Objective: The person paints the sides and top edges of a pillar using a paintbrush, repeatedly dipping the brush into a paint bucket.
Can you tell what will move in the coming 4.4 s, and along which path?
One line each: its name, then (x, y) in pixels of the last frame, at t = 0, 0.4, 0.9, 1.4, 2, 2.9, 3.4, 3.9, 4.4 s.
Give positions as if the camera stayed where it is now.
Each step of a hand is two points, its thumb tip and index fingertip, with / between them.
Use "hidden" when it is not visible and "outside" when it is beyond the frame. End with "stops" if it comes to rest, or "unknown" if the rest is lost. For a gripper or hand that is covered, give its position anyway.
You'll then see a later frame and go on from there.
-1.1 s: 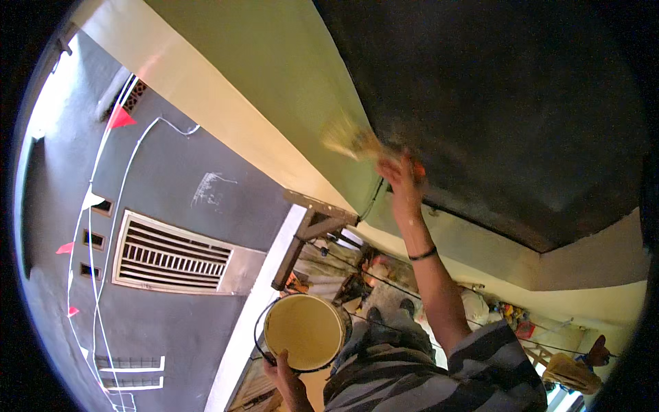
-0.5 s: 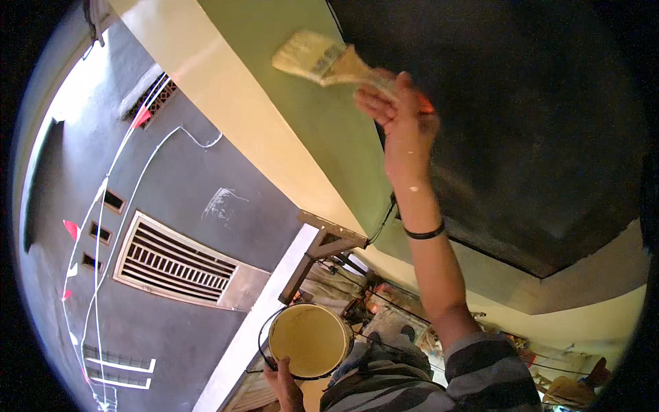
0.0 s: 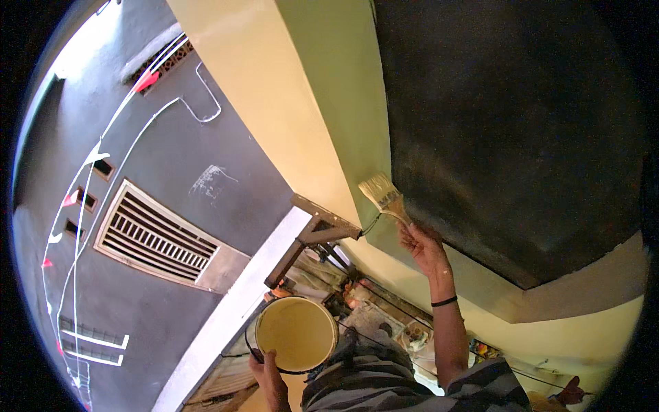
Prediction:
wide paintbrush: (389, 202) (391, 207) (376, 171) (366, 49) (375, 162) (394, 20) (392, 123) (348, 45) outside
bucket of yellow paint: (295, 334) (289, 342) (289, 342) (285, 338) (284, 345) (288, 333) (296, 331) (294, 321) (297, 321)
left hand: (273, 350)/(269, 347) (267, 360)/(261, 352) (268, 357)/(263, 353) (266, 357)/(260, 348) (262, 358)/(255, 351) (266, 349)/(261, 345) (274, 346)/(269, 339) (274, 343)/(269, 337) (275, 339)/(271, 331)
right hand: (419, 221)/(413, 222) (406, 209)/(410, 214) (395, 187)/(399, 197) (386, 90)/(388, 113) (389, 167)/(401, 179) (411, 38)/(421, 54) (422, 132)/(420, 118) (406, 70)/(390, 44) outside

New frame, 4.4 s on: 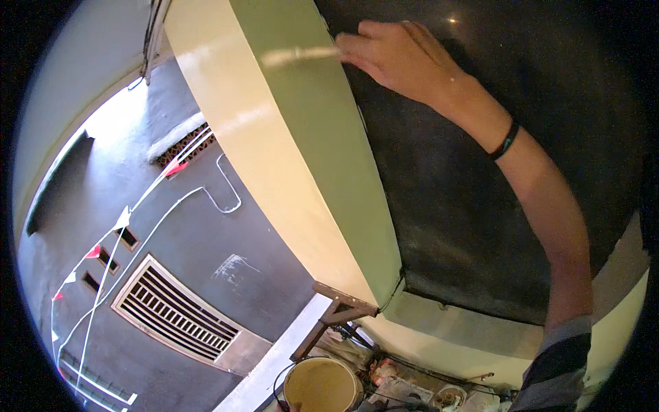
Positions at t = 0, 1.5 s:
wide paintbrush: (307, 55) (400, 250)
bucket of yellow paint: (320, 386) (315, 399)
right hand: (351, 61)/(355, 54) (418, 259)/(416, 250)

